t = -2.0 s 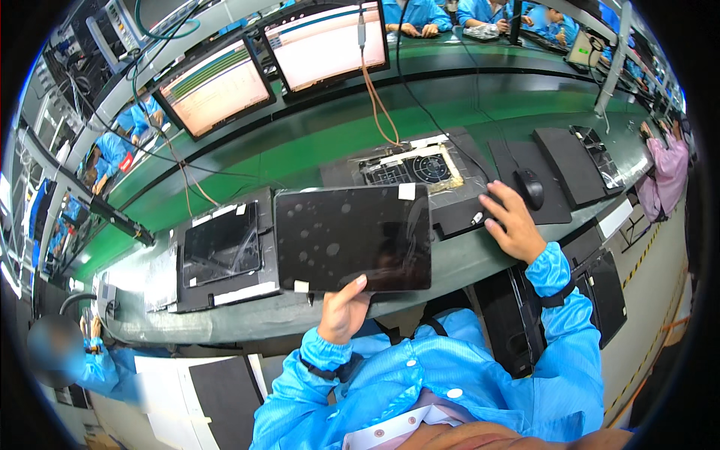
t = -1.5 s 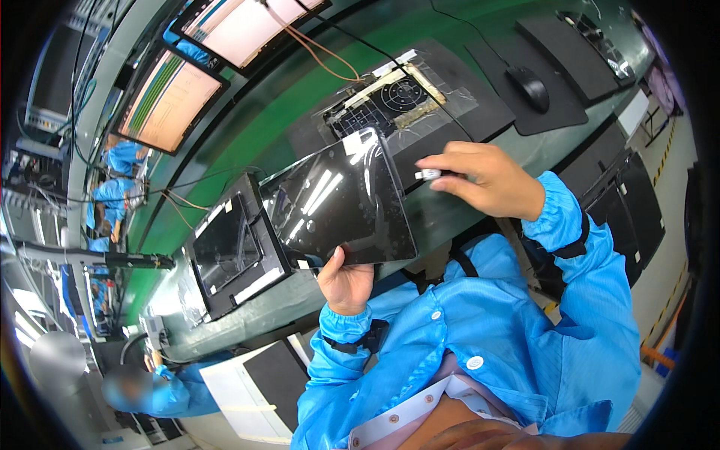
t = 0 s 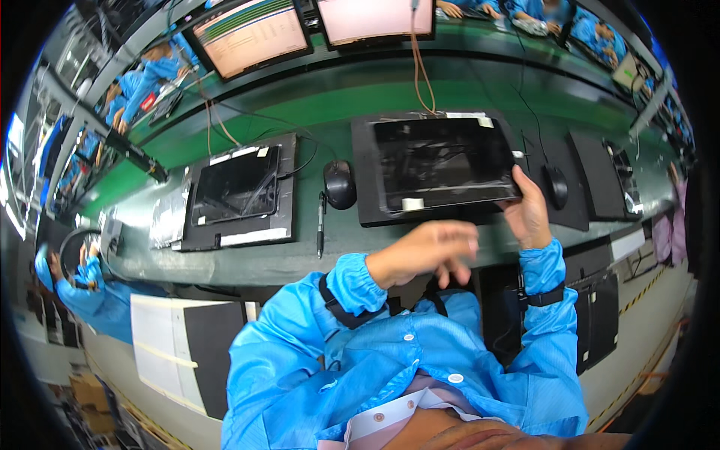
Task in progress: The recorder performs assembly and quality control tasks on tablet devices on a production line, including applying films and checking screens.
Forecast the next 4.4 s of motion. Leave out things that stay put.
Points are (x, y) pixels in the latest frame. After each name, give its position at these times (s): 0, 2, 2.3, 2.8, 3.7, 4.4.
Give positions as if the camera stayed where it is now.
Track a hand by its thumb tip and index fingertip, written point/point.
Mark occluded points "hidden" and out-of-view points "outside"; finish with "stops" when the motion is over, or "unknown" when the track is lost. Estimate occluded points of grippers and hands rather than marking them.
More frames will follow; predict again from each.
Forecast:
tablet in protective film: (236, 186) (236, 186) (234, 191) (215, 185) (266, 257) (271, 261)
black pen: (321, 224) (321, 224) (321, 224) (321, 224) (351, 290) (360, 288)
black cable with black plug: (286, 175) (290, 175) (290, 173) (264, 156) hidden hidden
left hand: (473, 239)/(477, 240) (257, 227)/(234, 208) (258, 229)/(232, 208) (209, 223)/(199, 206) (276, 282)/(276, 264) (283, 283)/(286, 267)
right hand: (519, 167)/(502, 164) (294, 183)/(293, 171) (292, 180)/(293, 170) (271, 162)/(253, 140) (327, 292)/(319, 273) (330, 287)/(325, 278)

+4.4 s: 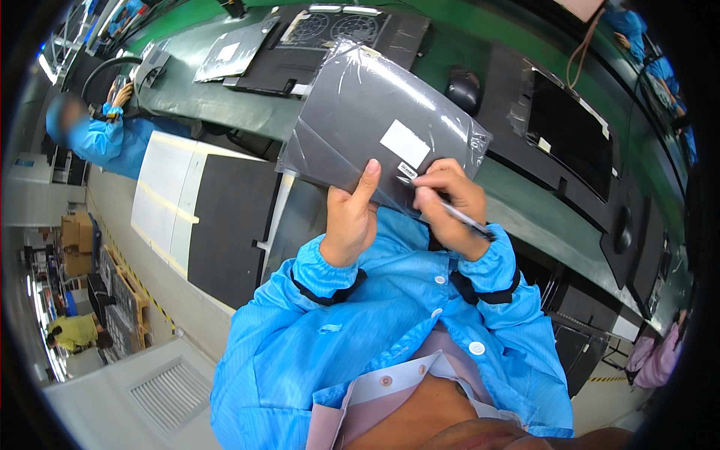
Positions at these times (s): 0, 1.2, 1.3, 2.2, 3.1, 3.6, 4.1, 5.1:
tablet in protective film: (382, 129) (231, 178) (231, 178) (231, 178) (231, 178) (231, 178) (212, 179) (180, 165)
tablet in protective film: (235, 49) (244, 48) (243, 49) (375, 120) (218, 237) (220, 263) (187, 246) (167, 225)
black pen: (450, 210) (445, 190) (441, 190) (454, 215) (471, 186) (466, 187) (465, 194) (420, 112)
black foam tray: (232, 228) (232, 228) (232, 228) (232, 228) (232, 228) (232, 228) (222, 214) (173, 196)
left hand: (369, 162)/(377, 146) (219, 65)/(225, 76) (226, 60)/(231, 74) (387, 180)/(384, 148) (207, 253)/(205, 237) (218, 277)/(219, 287) (263, 226)/(234, 207) (367, 129)/(364, 117)
right hand: (422, 192)/(421, 180) (426, 178)/(424, 162) (424, 177)/(421, 162) (418, 189)/(415, 177) (447, 165)/(443, 151) (437, 170)/(439, 158) (450, 166)/(453, 152) (454, 95)/(475, 70)

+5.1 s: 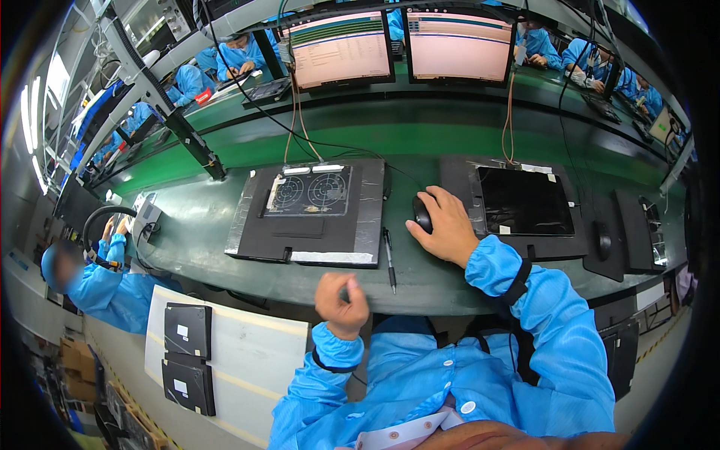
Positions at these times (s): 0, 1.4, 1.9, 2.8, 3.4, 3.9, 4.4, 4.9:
tablet in protective film: (654, 233) (654, 233) (656, 231) (664, 220) (391, 246) (285, 259) (299, 248) (302, 253)
black cable with black plug: hidden hidden hidden hidden hidden (394, 192) (359, 229) (363, 235)
left hand: (355, 281)/(350, 272) (372, 260)/(373, 247) (366, 264)/(366, 253) (407, 269)/(407, 255) (421, 284)/(423, 262) (277, 296)/(282, 289) (290, 281)/(301, 265) (295, 286)/(306, 270)
right hand: (415, 224)/(425, 195) (650, 273)/(659, 273) (660, 263)/(657, 273) (674, 244)/(671, 240) (475, 257)/(464, 264) (400, 200)/(392, 188) (373, 235)/(365, 219) (378, 241)/(372, 230)

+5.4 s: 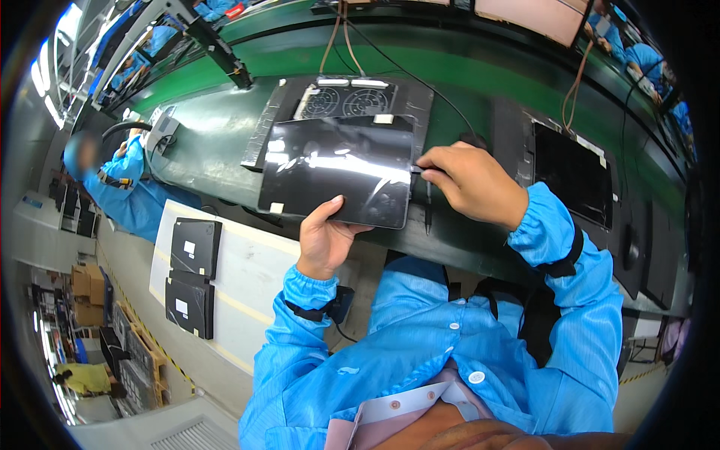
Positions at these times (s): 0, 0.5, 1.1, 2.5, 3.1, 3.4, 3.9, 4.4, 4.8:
tablet in protective film: (338, 172) (344, 116) stops
black foam tray: (659, 254) (659, 254) (659, 254) (659, 265) (675, 258) (400, 161) (259, 326) (245, 300) (263, 284)
black cable with black plug: (417, 169) (424, 129) stops
left hand: (335, 196)/(354, 184) (351, 123)/(369, 122) (328, 153)/(287, 114) (327, 171)/(319, 151) (412, 245)/(394, 205) (324, 277)/(333, 247) (251, 349)/(213, 360) (282, 314)/(248, 301) (272, 319)/(244, 302)
right hand: (428, 181)/(424, 164) (397, 160)/(383, 138) (398, 170)/(400, 141) (635, 292)/(648, 289) (653, 314)/(655, 296) (440, 317)/(433, 284) (401, 319)/(390, 296) (434, 314)/(426, 287) (459, 312)/(453, 286)

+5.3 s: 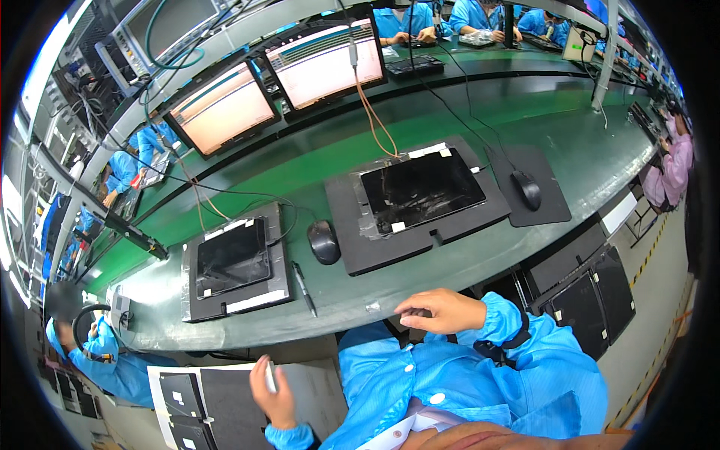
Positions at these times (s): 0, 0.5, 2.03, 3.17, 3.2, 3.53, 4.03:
tablet in protective film: (422, 189) (422, 189) (247, 325) (277, 313) (276, 315) (249, 375) (232, 395)
black pen: (304, 288) (304, 288) hidden (333, 325) (335, 323) (332, 267) (329, 281)
left hand: (278, 371)/(268, 361) (407, 301)/(412, 291) (252, 355)/(246, 338) (299, 339)/(296, 325) (298, 341)/(295, 327) (243, 391)/(241, 379) (238, 414)/(233, 412)
right hand: (408, 326)/(399, 314) (493, 291)/(491, 281) (349, 291)/(356, 276) (311, 327)/(310, 323) (311, 329)/(309, 325) (337, 280)/(350, 272) (388, 283)/(390, 266)

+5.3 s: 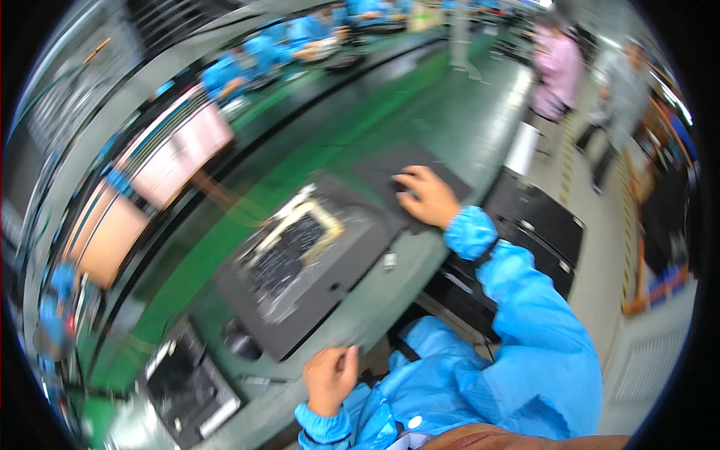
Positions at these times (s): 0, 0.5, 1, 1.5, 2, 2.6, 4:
black foam tray with two tablets: (546, 236) (546, 236) (546, 236) (546, 236) (539, 249) (539, 252) (405, 312)
left hand: (354, 349)/(349, 356) (349, 350)/(344, 353) (351, 347)/(346, 352) (352, 352)/(348, 355) (356, 348)/(352, 350) (354, 349)/(351, 353) (314, 332)/(325, 333)
right hand: (404, 197)/(401, 178) (401, 198)/(398, 180) (402, 185)/(409, 163) (502, 186)/(512, 171) (564, 241)/(578, 250) (568, 241)/(563, 254) (441, 263)/(424, 270)

